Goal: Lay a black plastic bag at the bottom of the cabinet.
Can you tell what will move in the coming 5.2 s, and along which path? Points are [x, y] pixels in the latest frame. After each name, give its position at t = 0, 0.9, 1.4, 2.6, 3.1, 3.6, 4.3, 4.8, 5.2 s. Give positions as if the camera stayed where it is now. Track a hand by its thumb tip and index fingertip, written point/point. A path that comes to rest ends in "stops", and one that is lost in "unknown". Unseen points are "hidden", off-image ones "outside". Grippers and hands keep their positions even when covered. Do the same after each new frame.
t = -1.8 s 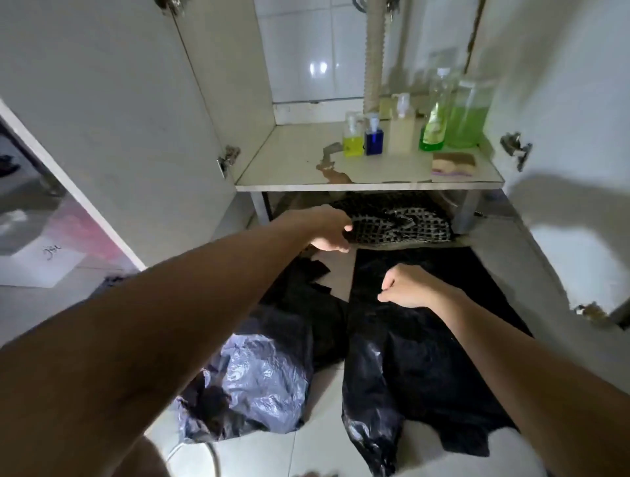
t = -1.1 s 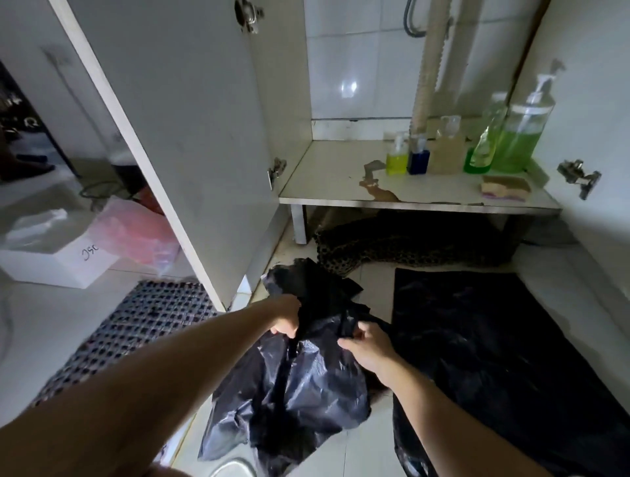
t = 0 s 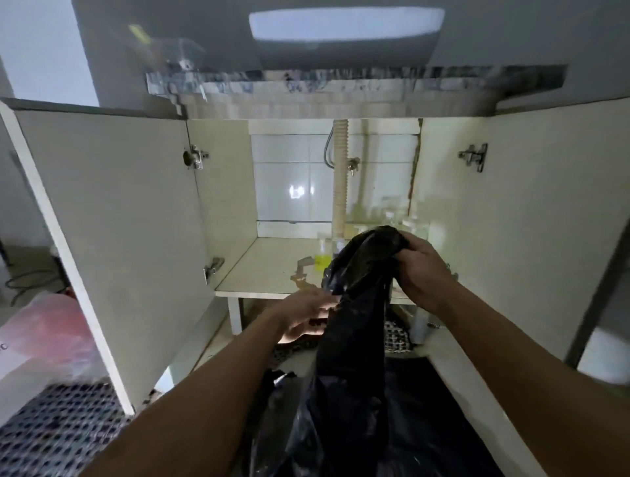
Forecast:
black plastic bag: [345, 354] [394, 351] [405, 341] [359, 367] [377, 301] [392, 362] [388, 458] [394, 436] [394, 436]
left hand: [344, 301]/[343, 305] [371, 286]/[362, 270] [387, 329]/[397, 313] [321, 318]/[325, 303] [333, 244]/[332, 241] [335, 403]/[339, 385] outside [269, 399]/[256, 384] [230, 428]/[219, 420]
right hand: [382, 254]/[368, 238] [415, 264]/[400, 251] [420, 273]/[398, 253] [411, 287]/[416, 281] [440, 242]/[438, 227] [463, 388]/[454, 386] outside [312, 426]/[322, 427] outside/[252, 467]

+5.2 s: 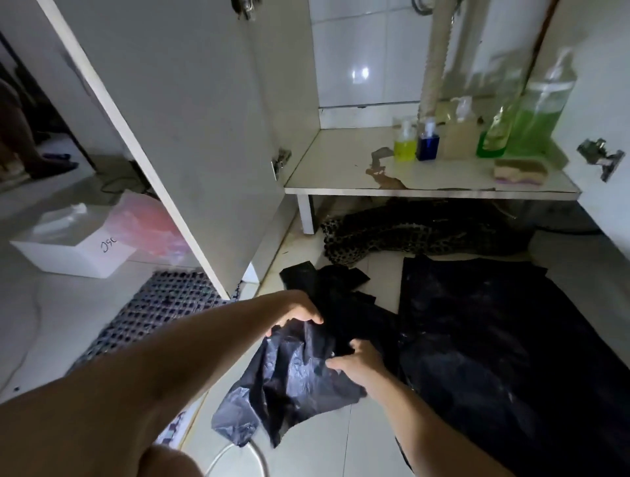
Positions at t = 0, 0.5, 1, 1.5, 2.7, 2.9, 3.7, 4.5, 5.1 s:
black plastic bag: [295, 369] [304, 286] [530, 270] [546, 249] [605, 289] [590, 285] outside [563, 367] [537, 357]
left hand: [320, 319]/[307, 311] [312, 177]/[315, 190] [495, 166]/[489, 196] [560, 191]/[567, 155] [503, 230]/[532, 212] [447, 213]/[458, 200] [481, 159]/[491, 147] [446, 413]/[453, 375] [432, 358]/[381, 349]
right hand: [327, 365]/[342, 351] [366, 177]/[368, 180] [617, 150]/[585, 137] [578, 180]/[564, 134] [592, 249]/[569, 229] [618, 216]/[604, 206] outside outside/[605, 399] [518, 371]/[504, 347]

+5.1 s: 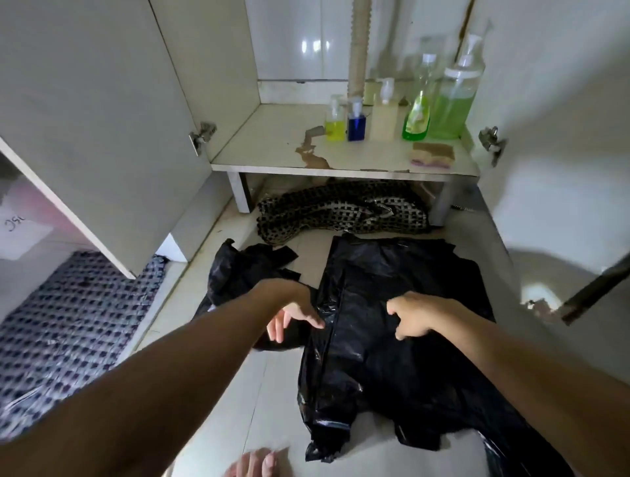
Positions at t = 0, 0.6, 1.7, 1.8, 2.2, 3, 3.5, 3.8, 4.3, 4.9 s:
black plastic bag: [246, 280] [229, 309] [208, 286] [202, 266] [211, 191] [294, 174] [362, 187] [403, 199] [415, 265] [407, 253]
left hand: [326, 326]/[288, 321] [230, 300]/[216, 297] [254, 198]/[256, 180] [250, 206]/[241, 169] [187, 165]/[205, 162] [287, 178]/[287, 166] [336, 96]/[336, 137] [385, 124]/[377, 143] [423, 199]/[429, 160] [366, 181]/[363, 185]
right hand: [398, 334]/[394, 314] [256, 344]/[266, 345] [242, 216]/[237, 223] [249, 204]/[240, 214] [265, 166]/[260, 155] [339, 126]/[322, 139] [440, 116]/[449, 122] [492, 148]/[524, 135] [485, 157]/[463, 137] [415, 214]/[391, 155]

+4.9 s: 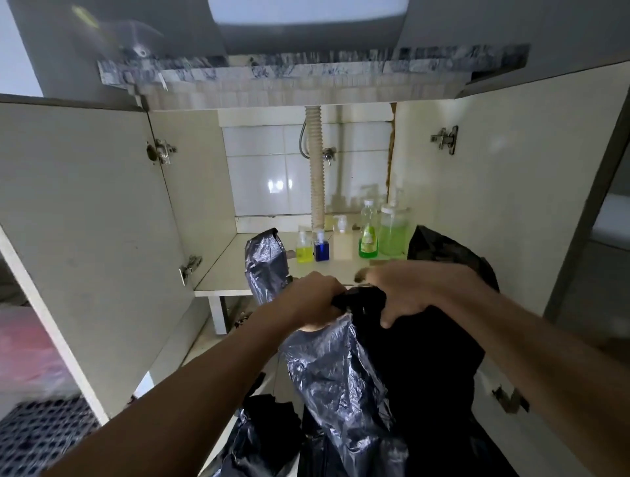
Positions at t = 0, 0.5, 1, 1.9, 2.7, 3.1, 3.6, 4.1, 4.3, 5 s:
black plastic bag: [384, 359] [389, 342] [379, 280] [400, 432] [383, 400] stops
black plastic bag: [258, 438] [258, 438] [258, 438] [258, 438] [258, 438] [248, 442] [240, 368] [303, 316] [331, 321] [366, 342]
left hand: [343, 303]/[341, 305] [343, 281]/[345, 281] [345, 249]/[342, 240] outside [223, 410]/[207, 411] [239, 472]/outside [249, 326]/[253, 326] [309, 279]/[322, 278] [325, 287]/[340, 279] [331, 293]/[321, 255]
right hand: [384, 326]/[358, 282] [424, 322]/[426, 306] [411, 251]/[414, 239] outside [261, 413]/[286, 419] [251, 435]/[265, 443] [288, 388]/[291, 391] [355, 270]/[352, 238] [379, 285]/[367, 245] [371, 281]/[385, 283]

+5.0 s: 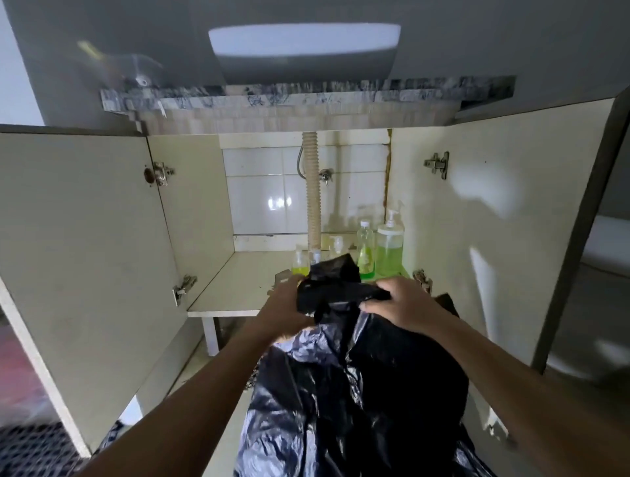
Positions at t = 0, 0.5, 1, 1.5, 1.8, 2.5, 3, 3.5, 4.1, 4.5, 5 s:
black plastic bag: [354, 374] [362, 390] [343, 415] [346, 412] [356, 393] [340, 334] [350, 359] [365, 371] [373, 351] outside outside
left hand: [320, 321]/[311, 280] [327, 384]/[334, 329] [317, 378]/[322, 363] [318, 369]/[319, 355] [312, 330]/[299, 280] [328, 339]/[310, 266] [290, 329]/[297, 320] [295, 335]/[299, 319] [314, 381]/[329, 369] outside/[335, 463] outside
right hand: [361, 308]/[375, 311] [325, 348]/[330, 344] [350, 360]/[339, 324] [368, 400]/[376, 385] [371, 375]/[376, 354] [388, 316]/[377, 300] [387, 353]/[391, 328] [423, 308]/[420, 301] [436, 337]/[430, 331] [472, 455]/[466, 459] outside

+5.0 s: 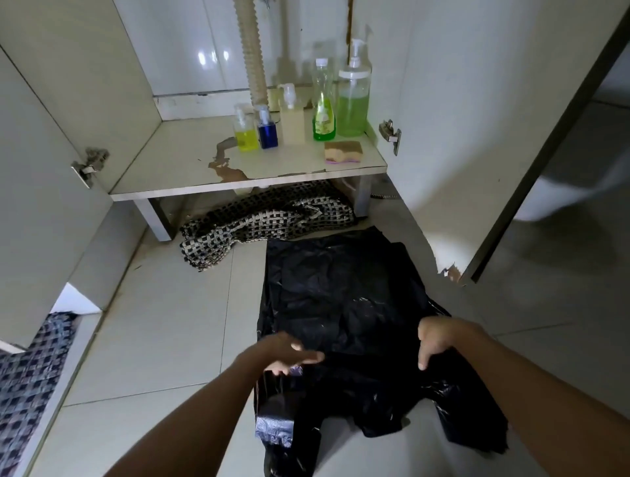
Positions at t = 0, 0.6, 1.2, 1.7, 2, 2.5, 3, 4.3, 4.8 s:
black plastic bag: [349, 325] [353, 328] [328, 331] [307, 297] [309, 280] [314, 290] [315, 330] [242, 347] [247, 348]
left hand: [327, 357]/[303, 363] [299, 384]/[285, 385] [253, 371]/[255, 380] [215, 316]/[213, 315] [218, 254]/[188, 254] [243, 311]/[233, 321] [244, 355]/[218, 332] [206, 355]/[210, 370] [237, 389]/[233, 391]
right hand: [416, 365]/[424, 344] [430, 376]/[439, 371] [406, 327]/[400, 345] [388, 279]/[380, 268] [377, 233]/[370, 251] [380, 298]/[400, 304] [386, 320]/[411, 336] [245, 426]/[230, 394] [312, 384]/[326, 392]

